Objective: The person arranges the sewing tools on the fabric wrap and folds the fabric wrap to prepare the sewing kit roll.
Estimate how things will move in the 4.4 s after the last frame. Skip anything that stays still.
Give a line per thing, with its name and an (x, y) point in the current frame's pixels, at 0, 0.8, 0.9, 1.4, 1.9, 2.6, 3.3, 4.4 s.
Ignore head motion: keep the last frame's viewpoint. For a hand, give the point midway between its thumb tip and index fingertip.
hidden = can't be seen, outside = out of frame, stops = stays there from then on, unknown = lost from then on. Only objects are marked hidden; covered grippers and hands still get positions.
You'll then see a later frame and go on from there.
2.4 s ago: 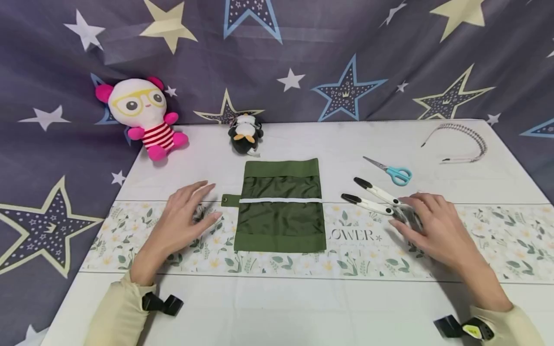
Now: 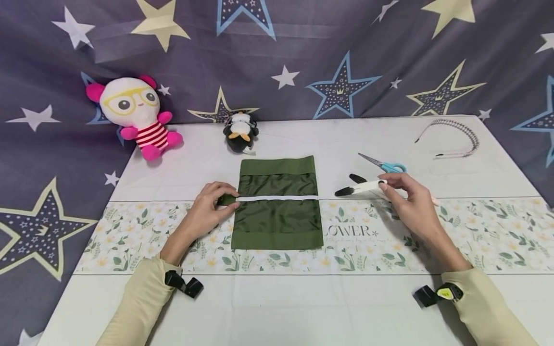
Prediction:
white thread snips with black cap: (360, 187) (350, 178) (346, 177) (326, 171) (306, 169) (291, 173) (284, 176) (277, 190)
right hand: (374, 180) (362, 166) (359, 164) (336, 157) (315, 155) (295, 156) (283, 157) (275, 167)

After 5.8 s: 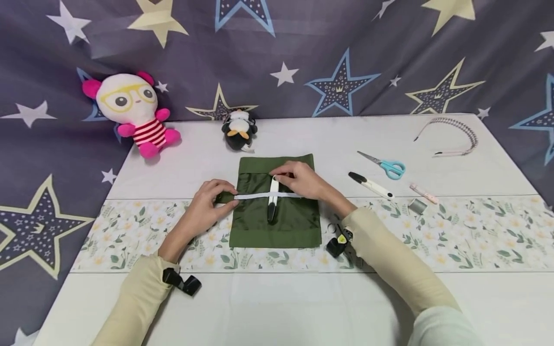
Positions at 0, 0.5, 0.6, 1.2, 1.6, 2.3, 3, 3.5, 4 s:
right hand: (268, 175) (267, 179) (267, 179) (266, 180) (271, 179) (322, 169) (370, 177) (382, 186) (381, 195)

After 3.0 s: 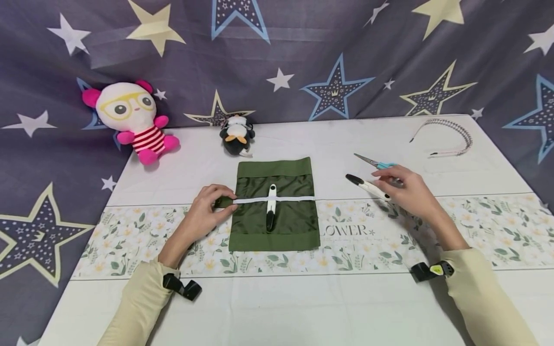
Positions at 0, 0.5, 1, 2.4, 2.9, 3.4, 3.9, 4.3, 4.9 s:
white thread snips with black cap: (368, 187) (368, 187) (368, 186) (369, 181) (367, 175) (363, 171) (354, 167) (340, 166) (317, 164)
right hand: (367, 178) (379, 187) (378, 196) (381, 184) (378, 174) (374, 165) (365, 159) (351, 155) (325, 152)

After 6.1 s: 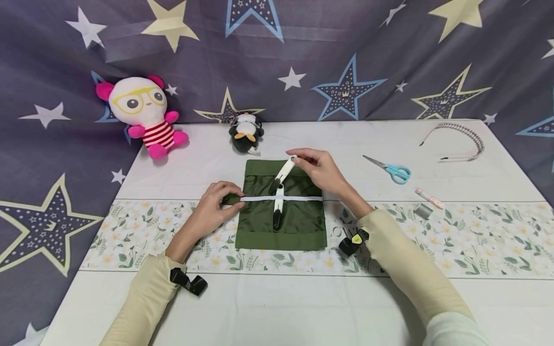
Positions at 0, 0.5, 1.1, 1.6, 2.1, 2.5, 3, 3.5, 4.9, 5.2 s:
white thread snips with black cap: (284, 172) (279, 174) (275, 175) (271, 177) (269, 183) (268, 185) (267, 188) (266, 192) (265, 201) (265, 203)
right hand: (285, 156) (280, 156) (274, 157) (272, 159) (268, 164) (266, 165) (264, 168) (263, 172) (262, 182) (262, 183)

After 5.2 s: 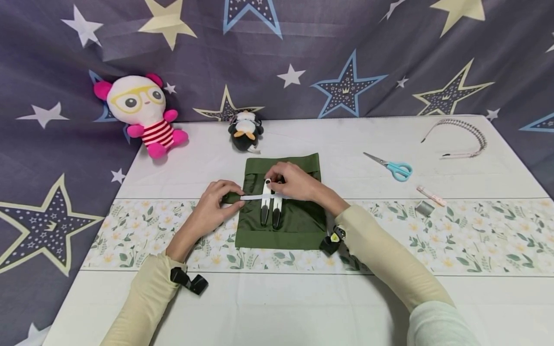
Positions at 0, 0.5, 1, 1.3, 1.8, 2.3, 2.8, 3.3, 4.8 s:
right hand: (262, 182) (261, 185) (261, 185) (260, 183) (267, 179) (291, 170) (323, 162) (362, 160) (401, 165)

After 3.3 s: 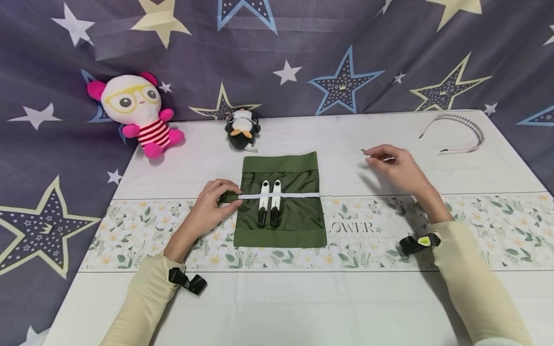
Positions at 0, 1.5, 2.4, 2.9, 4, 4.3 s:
scissors with light blue handles: hidden (387, 163) (388, 162) (387, 161) (380, 155) (376, 154)
right hand: (360, 157) (399, 161) (397, 164) (397, 159) (390, 145) (387, 145)

